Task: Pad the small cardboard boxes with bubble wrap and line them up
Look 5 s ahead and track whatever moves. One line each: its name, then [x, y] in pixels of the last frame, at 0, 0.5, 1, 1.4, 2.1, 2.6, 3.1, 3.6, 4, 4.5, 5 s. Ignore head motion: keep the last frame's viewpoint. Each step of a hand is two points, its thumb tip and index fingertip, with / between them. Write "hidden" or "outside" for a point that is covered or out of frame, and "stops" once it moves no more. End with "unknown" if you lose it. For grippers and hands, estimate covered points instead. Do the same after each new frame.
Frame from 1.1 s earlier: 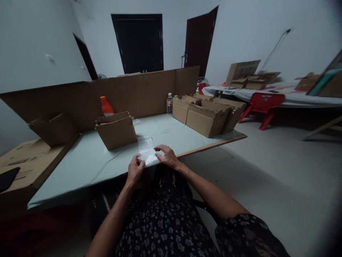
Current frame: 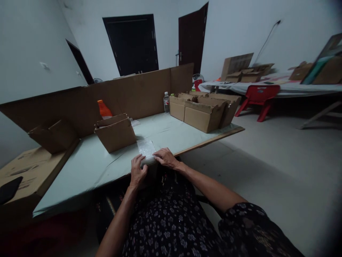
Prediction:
bubble wrap piece: [147, 151] [146, 152] [147, 155] [148, 157] [147, 156] [140, 159] [139, 159] [143, 156] [144, 154] [147, 148] [137, 116]
left hand: [145, 164]/[145, 157] [145, 159]/[143, 152] [143, 158]/[141, 152] [144, 164]/[144, 156] [140, 157]/[135, 152] [141, 158]/[139, 157] [143, 157]/[142, 153] [145, 156]/[144, 154] [144, 154]/[143, 154] [113, 129]/[109, 121] [112, 137]/[115, 135]
right hand: [154, 159]/[152, 157] [154, 159]/[150, 155] [153, 159]/[150, 150] [152, 159]/[150, 156] [155, 156]/[153, 153] [148, 163]/[146, 160] [150, 150]/[144, 149] [147, 161]/[145, 157] [149, 157]/[150, 157] [152, 151]/[152, 154] [143, 120]/[144, 122]

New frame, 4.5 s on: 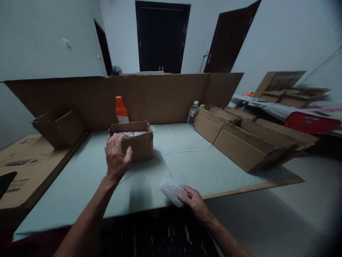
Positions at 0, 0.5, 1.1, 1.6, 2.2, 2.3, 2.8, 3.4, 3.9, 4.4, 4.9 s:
small cardboard box with white snack packets: [133, 141] [133, 142] [132, 141] [131, 142] [153, 151] [153, 155] [173, 142] [198, 129] [201, 127] stops
bubble wrap piece: [173, 192] [168, 141] [130, 138] [154, 147] [154, 147] [154, 147] [154, 147] hidden hidden hidden hidden
left hand: [130, 147]/[126, 135] [125, 154]/[129, 152] [125, 147]/[128, 145] [118, 153]/[109, 146] [137, 164]/[133, 160] [133, 172]/[130, 169] [160, 146]/[156, 145] [195, 141]/[190, 134] [195, 162]/[197, 155] [151, 178]/[155, 172] [71, 117]/[66, 114]
right hand: [177, 193]/[174, 193] [173, 146]/[171, 145] [138, 142]/[137, 143] [158, 140]/[156, 134] [176, 159]/[175, 157] [176, 164]/[174, 158] [191, 157]/[193, 147] [203, 147]/[207, 139] [200, 152]/[197, 152] [173, 159]/[171, 154] [134, 177]/[128, 170]

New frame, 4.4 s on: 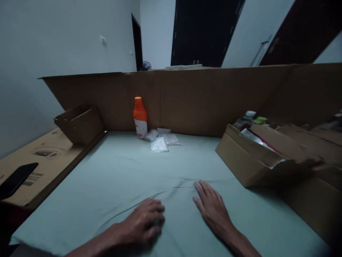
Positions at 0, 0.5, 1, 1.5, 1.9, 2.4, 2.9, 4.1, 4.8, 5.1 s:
small cardboard box with red snack packets: [80, 124] [80, 121] [89, 142] [88, 187] [119, 166] [141, 166] [141, 168] [147, 152] stops
bubble wrap piece: [159, 145] [159, 145] [159, 145] [159, 145] [159, 145] [159, 145] hidden [197, 175] [194, 173] [171, 195]
left hand: [156, 225]/[164, 216] [84, 118]/[80, 115] [80, 152]/[83, 153] [63, 225]/[54, 202] [111, 190]/[108, 180] [122, 192]/[119, 197] [121, 194]/[118, 203] [131, 195]/[127, 183] [164, 235]/[164, 223] [173, 224]/[163, 204]
right hand: [195, 196]/[193, 185] [136, 209]/[131, 193] [143, 199]/[137, 191] [140, 209]/[135, 188] [159, 187]/[152, 179] unknown

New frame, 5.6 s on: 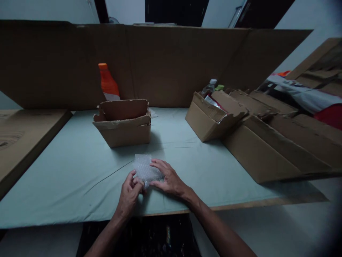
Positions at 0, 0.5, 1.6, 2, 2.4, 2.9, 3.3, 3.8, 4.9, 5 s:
bubble wrap piece: [146, 170] [143, 175] [149, 174] [150, 173] [148, 174] [147, 175] [148, 185] [146, 186] [146, 193] [146, 194]
left hand: [144, 180]/[139, 172] [142, 192]/[139, 191] [135, 188]/[138, 180] [137, 186]/[139, 174] [134, 196]/[142, 186] [137, 183]/[140, 177] [136, 193]/[141, 187] [136, 185]/[138, 179] [135, 184]/[139, 185] [134, 182]/[138, 183]
right hand: [152, 181]/[149, 168] [163, 168]/[161, 170] [160, 187]/[157, 179] [153, 198]/[148, 190] [154, 190]/[149, 189] [154, 191]/[149, 185] [153, 192]/[149, 189] [151, 184]/[150, 175] [145, 198]/[145, 188] [145, 199]/[143, 188]

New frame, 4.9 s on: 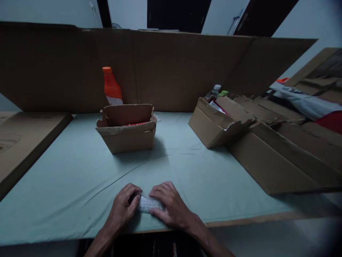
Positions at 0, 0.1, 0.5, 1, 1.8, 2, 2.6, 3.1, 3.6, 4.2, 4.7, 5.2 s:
small cardboard box with red snack packets: [128, 129] [128, 129] [128, 129] [131, 128] [128, 134] [127, 150] [130, 166] [129, 166] [130, 162] [167, 167] [153, 167] [201, 166]
bubble wrap piece: [149, 204] [149, 204] [148, 189] [151, 186] [168, 178] [177, 180] [118, 174] [116, 174] [161, 181] [161, 181] [161, 181] hidden
left hand: [138, 194]/[142, 195] [138, 193]/[142, 194] [137, 183]/[139, 185] [123, 125]/[123, 116] [118, 149]/[122, 152] [111, 172]/[117, 175] [111, 198]/[118, 200] [112, 200]/[118, 201] [98, 192]/[89, 175] [136, 183]/[131, 168] [131, 189]/[127, 183] [178, 196]/[173, 181]
right hand: [150, 211]/[149, 199] [149, 212]/[147, 199] [155, 193]/[152, 189] [158, 189]/[155, 185] [172, 183]/[169, 177] [183, 186]/[180, 178] [132, 168]/[134, 171] [137, 170]/[135, 177] [174, 179]/[171, 160] [193, 196]/[189, 185] [182, 204]/[191, 162] unknown

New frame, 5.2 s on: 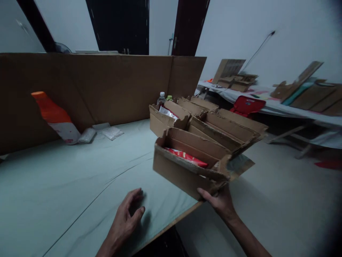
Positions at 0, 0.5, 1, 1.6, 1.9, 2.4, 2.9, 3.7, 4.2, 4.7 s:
small cardboard box with red snack packets: [158, 165] [196, 148] [196, 148] [193, 148] stops
bubble wrap piece: hidden hidden hidden hidden hidden hidden [148, 169] [139, 176] [140, 174] [136, 173]
left hand: [143, 203]/[140, 189] [137, 205]/[141, 199] [137, 206]/[141, 200] [138, 207]/[142, 200] [137, 208]/[141, 201] [137, 207]/[141, 201] [144, 184]/[143, 170] [140, 180]/[141, 171] [141, 179]/[143, 172] [139, 176]/[140, 175]

